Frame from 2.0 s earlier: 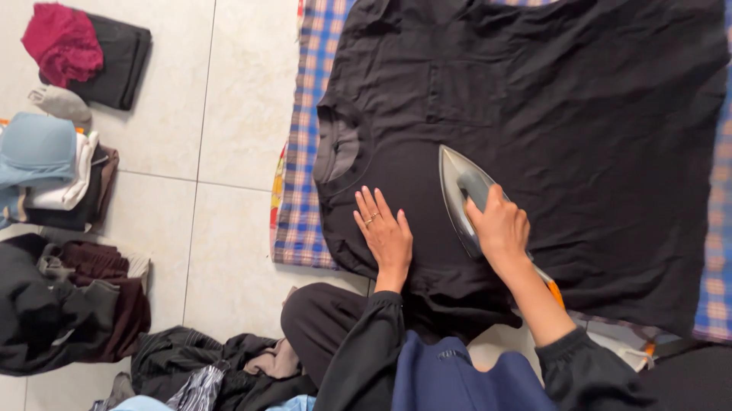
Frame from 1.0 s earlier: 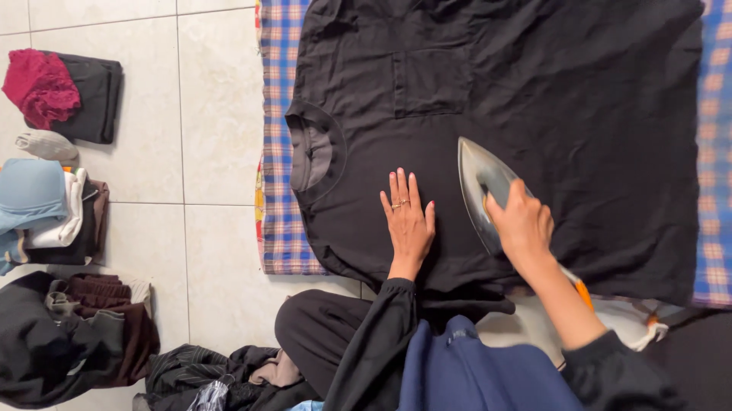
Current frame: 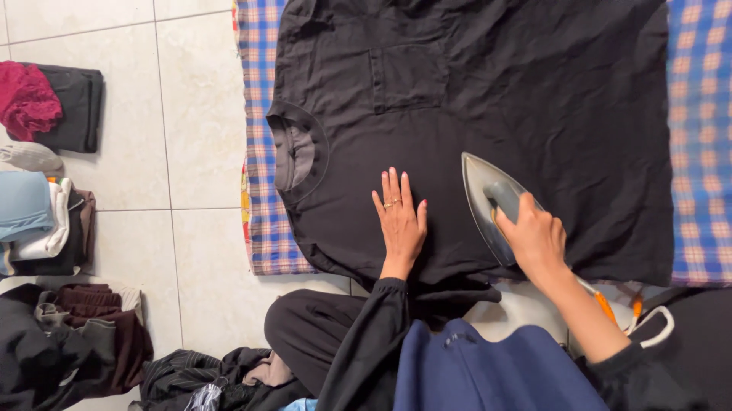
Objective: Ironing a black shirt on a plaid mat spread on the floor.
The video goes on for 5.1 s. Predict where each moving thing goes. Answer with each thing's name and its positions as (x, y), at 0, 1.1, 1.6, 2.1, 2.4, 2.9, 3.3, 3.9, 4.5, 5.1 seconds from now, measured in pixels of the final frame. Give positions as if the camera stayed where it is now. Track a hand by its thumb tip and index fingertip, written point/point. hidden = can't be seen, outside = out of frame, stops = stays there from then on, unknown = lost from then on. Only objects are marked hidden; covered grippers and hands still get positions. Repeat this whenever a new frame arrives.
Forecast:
grey and silver clothes iron: (496, 208) (527, 178) (552, 156) (595, 144) (605, 138) (617, 159) (609, 156) (607, 128) (613, 142) (601, 148)
left hand: (423, 200)/(402, 173) (457, 201)/(442, 170) (455, 201)/(443, 169) (454, 199)/(445, 167) (453, 200)/(443, 168) (462, 201)/(452, 168) (519, 193)/(516, 157) (518, 193)/(514, 158) (565, 259)/(579, 242) (613, 275)/(637, 260)
right hand: (496, 208)/(521, 205) (529, 172)/(557, 174) (557, 147)/(585, 152) (610, 131)/(639, 138) (620, 121)/(649, 128) (630, 147)/(662, 153) (616, 149)/(652, 152) (617, 119)/(647, 123) (624, 130)/(652, 129) (607, 144)/(637, 137)

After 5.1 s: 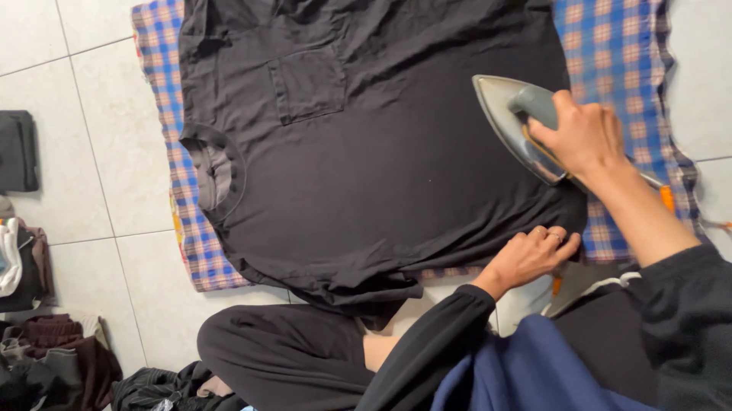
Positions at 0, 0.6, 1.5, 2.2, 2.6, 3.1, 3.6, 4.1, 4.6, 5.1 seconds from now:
grey and silver clothes iron: (526, 127) (512, 138) (517, 145) (512, 156) (515, 182) (526, 168) (532, 155) (539, 160) (530, 166) (514, 193)
black pocket T-shirt: (380, 131) (378, 129) (389, 133) (390, 144) (397, 147) (392, 148) (390, 146) (399, 139) (387, 152) (387, 152)
left hand: (555, 251)/(575, 234) (569, 244)/(572, 233) (588, 254)/(583, 248) (399, 267)/(397, 251) (379, 265)/(381, 260) (454, 280)/(460, 261) (489, 278)/(490, 272) (574, 255)/(570, 253) (534, 294)/(535, 288) (377, 244)/(355, 221)
right hand: (529, 122)/(559, 111) (503, 151)/(517, 125) (512, 164)/(524, 132) (506, 163)/(520, 140) (518, 196)/(527, 173) (531, 179)/(540, 155) (538, 163)/(549, 140) (549, 167)/(560, 144) (542, 173)/(549, 147) (525, 203)/(526, 179)

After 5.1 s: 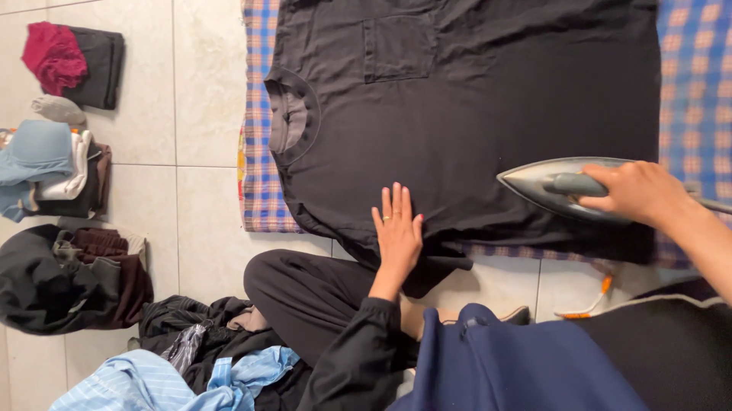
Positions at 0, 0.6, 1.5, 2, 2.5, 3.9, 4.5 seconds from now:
grey and silver clothes iron: (572, 187) (539, 204) (496, 221) (552, 178) (475, 198) (482, 143) (468, 112)
left hand: (420, 216)/(403, 188) (427, 217)/(416, 188) (396, 212)/(388, 186) (394, 206)/(382, 180) (383, 198)/(370, 171) (424, 134)/(405, 102) (422, 111)/(405, 79)
right hand: (582, 198)/(587, 175) (548, 229)/(545, 200) (501, 246)/(500, 220) (551, 194)/(554, 171) (474, 215)/(480, 194) (484, 138)/(504, 135) (467, 105)/(493, 103)

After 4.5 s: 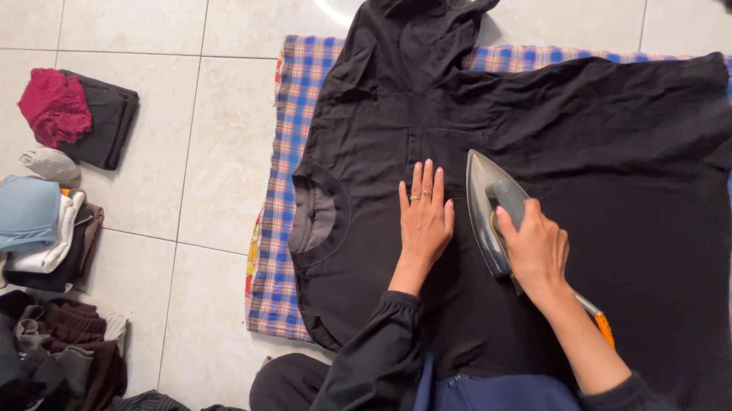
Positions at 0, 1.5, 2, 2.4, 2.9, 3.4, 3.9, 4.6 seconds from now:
grey and silver clothes iron: (498, 213) (434, 144) (419, 189) (392, 144) (392, 185) (378, 157) (369, 179) (380, 168)
left hand: (450, 201)/(438, 168) (371, 167)/(348, 142) (362, 172)/(338, 146) (353, 173)/(329, 149) (346, 175)/(328, 152) (335, 178)/(318, 156) (325, 179)/(311, 159) (330, 179)/(316, 162)
right hand: (499, 209)/(523, 209) (428, 123)/(457, 128) (415, 174)/(441, 175) (383, 124)/(412, 122) (385, 171)/(413, 169) (369, 141)/(397, 136) (362, 165)/(386, 159) (374, 154)/(401, 147)

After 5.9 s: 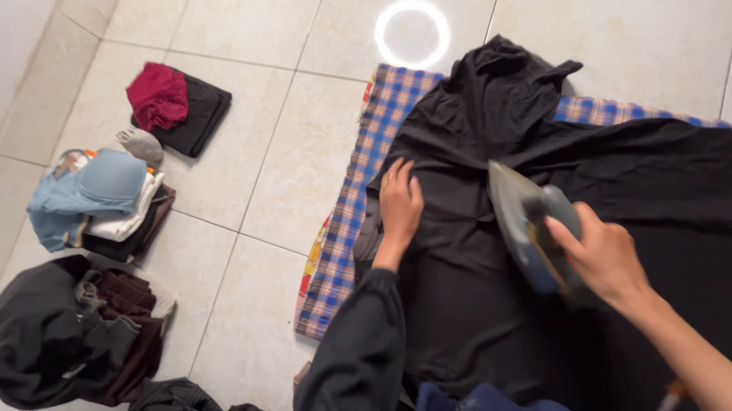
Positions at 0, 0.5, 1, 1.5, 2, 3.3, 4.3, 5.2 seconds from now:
grey and silver clothes iron: (535, 231) (546, 228) (548, 208) (544, 229) (512, 186) (560, 211) (610, 195) (660, 181)
black pocket T-shirt: (549, 257) (573, 243) (569, 247) (577, 233) (589, 248) stops
left hand: (413, 180)/(409, 163) (484, 131)/(478, 119) (476, 103)/(463, 91) (465, 80)/(452, 72) (458, 175)/(456, 149) (505, 203)/(505, 171) (533, 203)/(532, 172) (560, 210)/(560, 176)
right hand: (550, 220)/(566, 226) (552, 224)/(577, 228) (547, 200)/(574, 206) (548, 225)/(573, 232) (511, 173)/(538, 180) (564, 195)/(593, 201) (618, 176)/(650, 185) (674, 156)/(708, 168)

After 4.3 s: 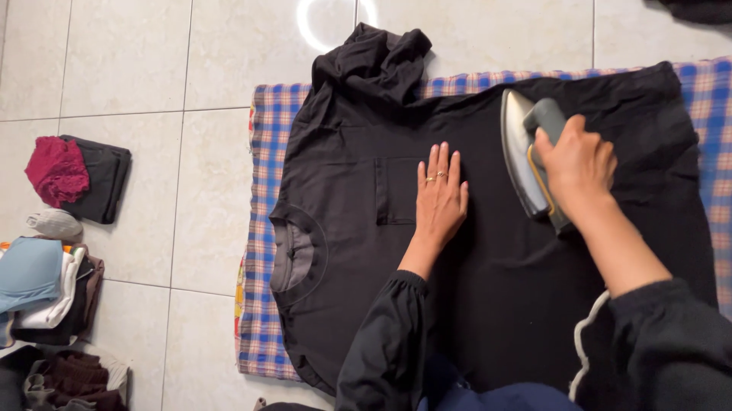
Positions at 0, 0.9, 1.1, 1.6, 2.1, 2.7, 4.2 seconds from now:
grey and silver clothes iron: (535, 156) (580, 131) (584, 144) (632, 131) (627, 163) (579, 133) (536, 133)
left hand: (464, 183)/(455, 152) (492, 183)/(483, 150) (493, 184)/(483, 150) (500, 185)/(490, 150) (516, 188)/(509, 150) (523, 187)/(518, 151) (429, 180)/(409, 151)
right hand: (536, 137)/(571, 138) (585, 103)/(623, 108) (588, 120)/(626, 120) (644, 103)/(689, 105) (636, 140)/(680, 145) (586, 108)/(618, 115) (538, 104)/(567, 110)

